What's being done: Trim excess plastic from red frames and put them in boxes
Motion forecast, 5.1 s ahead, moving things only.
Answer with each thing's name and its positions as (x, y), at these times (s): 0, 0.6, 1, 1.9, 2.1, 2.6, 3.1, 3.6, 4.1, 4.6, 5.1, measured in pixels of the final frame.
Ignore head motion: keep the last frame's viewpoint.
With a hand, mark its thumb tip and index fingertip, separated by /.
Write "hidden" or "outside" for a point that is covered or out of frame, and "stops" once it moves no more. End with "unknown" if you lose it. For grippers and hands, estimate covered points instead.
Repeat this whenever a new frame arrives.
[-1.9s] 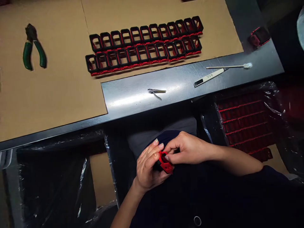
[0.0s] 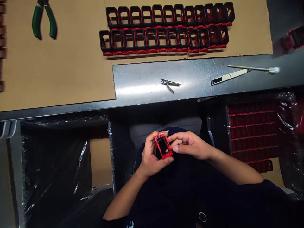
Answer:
red and black plastic frame: (163, 146) (163, 144) (163, 144) (163, 148) (163, 148) (163, 147) (163, 144) (168, 138) (168, 149) (76, 148) (118, 144)
left hand: (173, 160)/(159, 133) (174, 160)/(159, 133) (173, 159)/(158, 131) (173, 161)/(157, 132) (173, 160)/(156, 132) (174, 160)/(157, 132) (170, 160)/(156, 131) (163, 153)/(157, 132) (168, 159)/(170, 145) (74, 149)/(80, 147) (113, 144)/(118, 141)
right hand: (172, 150)/(164, 143) (171, 149)/(164, 143) (170, 149)/(164, 142) (171, 151)/(163, 147) (170, 151)/(162, 146) (171, 151)/(162, 146) (169, 151)/(164, 141) (173, 143)/(171, 130) (171, 150)/(162, 138) (166, 134)/(165, 128) (159, 129)/(163, 124)

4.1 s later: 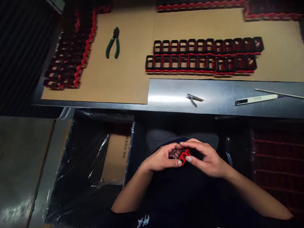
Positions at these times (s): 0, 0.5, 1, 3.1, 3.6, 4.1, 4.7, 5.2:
red and black plastic frame: (184, 156) (105, 138) (133, 143) hidden hidden hidden hidden hidden
bunch of four red and black frames: hidden hidden hidden (267, 5) (267, 5) (264, 5) (260, 6) (258, 7)
left hand: (183, 166)/(185, 154) (104, 139)/(107, 138) (129, 142)/(133, 141) (170, 99)/(174, 97) (174, 88)/(173, 87) (175, 89)/(176, 88) (174, 89)/(175, 91) (173, 88)/(174, 90)
right hand: (186, 158)/(180, 145) (181, 142)/(181, 137) (175, 136)/(179, 133) (261, 57)/(252, 50) (251, 64)/(245, 56) (248, 15)/(255, 9) (241, 12)/(249, 6) unknown

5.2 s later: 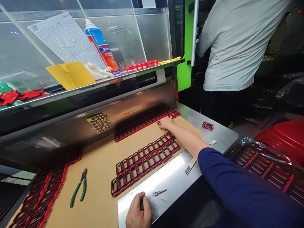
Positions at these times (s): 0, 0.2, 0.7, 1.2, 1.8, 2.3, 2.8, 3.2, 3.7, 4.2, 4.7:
red and black plastic frame: (208, 126) (208, 126) (208, 126) (208, 126) (208, 126) (208, 126) (208, 126) (208, 126) (208, 126) (202, 144) outside
red and black plastic frame: hidden hidden hidden hidden hidden hidden hidden hidden hidden (166, 218) outside
bunch of four red and black frames: (164, 119) (164, 119) (164, 120) (179, 129) stops
pair of red and black frames: (175, 115) (175, 115) (175, 115) (175, 115) (175, 115) (175, 115) (177, 110) (182, 141) stops
left hand: (143, 197)/(146, 195) (144, 196)/(146, 194) (145, 196)/(147, 194) (146, 196)/(147, 193) (146, 196)/(147, 193) (147, 196)/(148, 194) (145, 197)/(146, 194) (145, 196)/(146, 194) (145, 195)/(146, 194) (167, 221)/(162, 208) outside

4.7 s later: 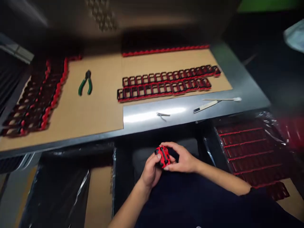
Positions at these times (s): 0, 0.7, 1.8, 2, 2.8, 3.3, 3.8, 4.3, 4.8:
red and black plastic frame: (164, 156) (169, 161) (169, 165) (168, 165) (165, 163) stops
red and black plastic frame: (157, 158) (159, 165) (159, 171) (159, 171) (158, 171) (158, 171) (158, 170) (157, 171) (155, 172)
left hand: (160, 154)/(164, 155) (167, 165)/(164, 154) (170, 177)/(165, 156) (169, 177)/(165, 156) (170, 175)/(160, 152) (170, 172)/(161, 152) (169, 172)/(156, 151) (168, 174)/(160, 155) (168, 175)/(153, 153)
right hand: (165, 170)/(161, 144) (169, 174)/(165, 150) (170, 152)/(171, 165) (168, 154)/(168, 165) (168, 173)/(167, 177) (173, 167)/(165, 161) (167, 170)/(165, 163) (170, 165)/(165, 162) (169, 164)/(164, 161)

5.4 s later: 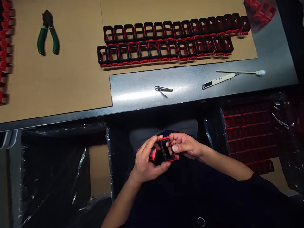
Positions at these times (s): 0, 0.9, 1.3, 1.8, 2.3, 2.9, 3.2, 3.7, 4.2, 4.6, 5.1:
red and black plastic frame: (168, 149) (144, 145) (159, 154) (168, 156) (165, 153) (165, 151) (164, 153) (151, 156) (155, 158) (160, 159) (159, 158)
red and black plastic frame: (155, 154) (148, 156) (150, 160) (157, 160) (155, 159) (155, 158) (154, 159) (143, 162) (146, 166) (153, 166) (150, 164)
metal nail clipper: (163, 89) (163, 89) (181, 133) (180, 155) (178, 154) (178, 153) (177, 157) (168, 96) (167, 87) stops
left hand: (170, 161)/(157, 135) (144, 161)/(143, 129) (166, 168)/(154, 139) (172, 164)/(164, 143) (169, 162)/(161, 141) (171, 165)/(160, 140) (171, 164)/(159, 140) (162, 169)/(142, 149) (165, 165)/(143, 154) (166, 164)/(152, 159) (168, 170)/(149, 150)
right hand: (172, 150)/(167, 146) (163, 104)/(167, 94) (180, 133)/(174, 126) (178, 166)/(177, 164) (175, 166)/(174, 162) (175, 162)/(173, 161) (178, 161)/(173, 164) (168, 101)/(171, 99) (168, 129)/(164, 125) (160, 157)/(159, 158) (169, 145)/(162, 144)

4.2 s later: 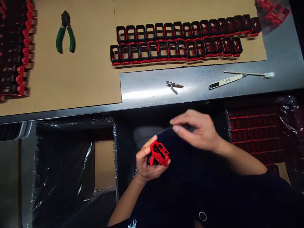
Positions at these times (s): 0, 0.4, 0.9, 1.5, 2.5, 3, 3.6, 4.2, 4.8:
red and black plastic frame: (160, 153) (165, 154) (164, 154) (163, 152) (165, 146) (166, 147) (165, 147) (165, 145) (168, 142)
red and black plastic frame: (152, 160) (158, 161) (155, 158) (156, 154) (157, 153) (157, 153) (157, 152) (156, 153) (160, 148)
left hand: (169, 161)/(150, 148) (170, 160)/(158, 153) (173, 165)/(155, 145) (173, 166)/(158, 144) (173, 165)/(159, 139) (173, 164)/(157, 136) (172, 160)/(157, 135) (171, 157)/(157, 134) (170, 153)/(161, 131)
right hand: (174, 125)/(170, 122) (165, 153)/(164, 153) (174, 141)/(167, 141) (168, 158)/(163, 149) (171, 149)/(162, 144) (170, 143)/(163, 145) (169, 143)/(163, 146) (168, 146)/(163, 143) (171, 142)/(168, 138)

